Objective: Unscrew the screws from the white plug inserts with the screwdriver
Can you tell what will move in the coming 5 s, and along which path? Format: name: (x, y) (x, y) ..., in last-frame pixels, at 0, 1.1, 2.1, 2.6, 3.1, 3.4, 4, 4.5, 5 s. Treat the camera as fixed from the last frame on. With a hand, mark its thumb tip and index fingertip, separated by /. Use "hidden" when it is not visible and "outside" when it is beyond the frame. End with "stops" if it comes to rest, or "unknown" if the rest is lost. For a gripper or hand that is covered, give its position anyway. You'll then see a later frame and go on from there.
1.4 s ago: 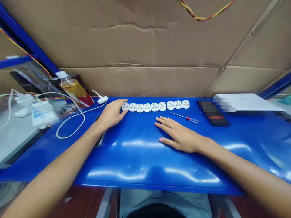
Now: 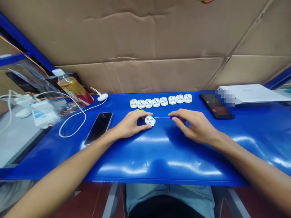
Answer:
red-handled screwdriver: (170, 117) (168, 119) (168, 124) (167, 126) (167, 126) (167, 124) (171, 118) stops
left hand: (152, 127)/(154, 115) (152, 127)/(153, 116) (152, 128)/(154, 116) (153, 127)/(154, 116) (153, 128)/(155, 117) (153, 128)/(155, 117) (156, 129)/(158, 117) stops
right hand: (173, 120)/(168, 117) (172, 123)/(166, 121) (172, 129)/(163, 127) (171, 134)/(161, 131) (170, 134)/(161, 130) (170, 130)/(163, 127) (172, 119)/(171, 120) (172, 122)/(170, 125) (170, 124)/(167, 118)

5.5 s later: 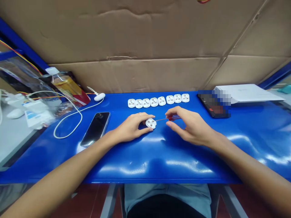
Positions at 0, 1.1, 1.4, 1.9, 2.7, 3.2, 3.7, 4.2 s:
left hand: (154, 129)/(156, 118) (154, 130)/(157, 118) (154, 130)/(157, 119) (154, 130)/(157, 119) (154, 130)/(157, 119) (154, 128)/(155, 115) (154, 121)/(157, 115) (154, 127)/(155, 115)
right hand: (168, 122)/(167, 118) (171, 122)/(167, 115) (172, 120)/(168, 113) (173, 122)/(169, 114) (172, 122)/(168, 117) (175, 115)/(171, 114) (170, 117)/(165, 113) (174, 116)/(169, 112)

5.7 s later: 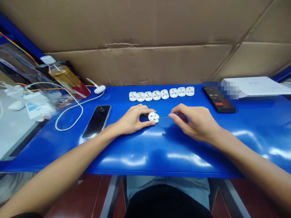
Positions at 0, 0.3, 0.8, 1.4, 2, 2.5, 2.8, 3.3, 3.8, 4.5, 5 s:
red-handled screwdriver: (172, 117) (172, 118) (172, 116) (172, 118) (172, 119) (173, 118) (172, 117) (172, 119) (173, 119) (173, 116) (173, 108)
left hand: (157, 124)/(158, 114) (158, 125)/(160, 117) (157, 125)/(158, 115) (158, 125)/(158, 115) (158, 125)/(159, 114) (158, 126)/(159, 116) (157, 126)/(159, 116) (158, 126)/(158, 116) (157, 127)/(158, 116) (157, 126)/(159, 112) (154, 116)/(160, 109)
right hand: (171, 116)/(173, 117) (172, 119)/(167, 116) (171, 120)/(167, 113) (176, 120)/(169, 118) (175, 117)/(171, 115) (175, 121)/(171, 118) (176, 121)/(169, 117) (173, 119)/(171, 114) (175, 120)/(171, 118) (177, 118)/(171, 116) (176, 111)/(170, 105)

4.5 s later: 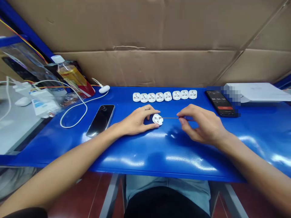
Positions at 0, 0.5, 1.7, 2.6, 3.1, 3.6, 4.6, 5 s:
red-handled screwdriver: (177, 117) (178, 110) (178, 116) (176, 118) (176, 117) (178, 114) stops
left hand: (160, 127)/(163, 113) (159, 117)/(164, 111) (160, 125)/(160, 109) (162, 127)/(163, 120) (161, 126)/(162, 120) (164, 125)/(163, 118) (164, 124)/(165, 116) (164, 124)/(165, 116)
right hand: (181, 120)/(176, 118) (180, 113)/(175, 107) (182, 117)/(177, 116) (177, 118)/(172, 118) (179, 120)/(177, 122) (178, 117)/(179, 111) (180, 115)/(177, 111) (180, 114)/(178, 111)

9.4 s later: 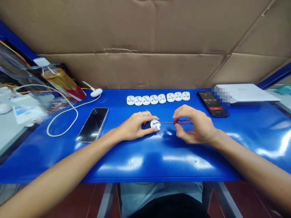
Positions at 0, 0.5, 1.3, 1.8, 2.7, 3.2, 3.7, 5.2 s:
red-handled screwdriver: (174, 122) (174, 118) (172, 112) (173, 112) (167, 119) (168, 120) (168, 118) (172, 120)
white plug insert: (155, 125) (155, 125) (156, 125) (148, 121) (121, 101) (118, 104) stops
white plug insert: (130, 100) (130, 100) (130, 100) (130, 100) (130, 100) (131, 108) (147, 121) (151, 122)
small metal screw: hidden (156, 119) (150, 111) (146, 113) stops
left hand: (159, 130)/(161, 121) (158, 131)/(161, 116) (149, 112)/(149, 107) (151, 120)/(148, 120) (129, 99)/(130, 92) (134, 108)/(132, 105) (148, 125)/(150, 111) unknown
right hand: (176, 124)/(172, 121) (175, 118)/(173, 115) (175, 114)/(171, 110) (176, 113)/(174, 109) (169, 121)/(165, 117) (170, 120)/(167, 117) (169, 120)/(166, 118) (173, 118)/(170, 115)

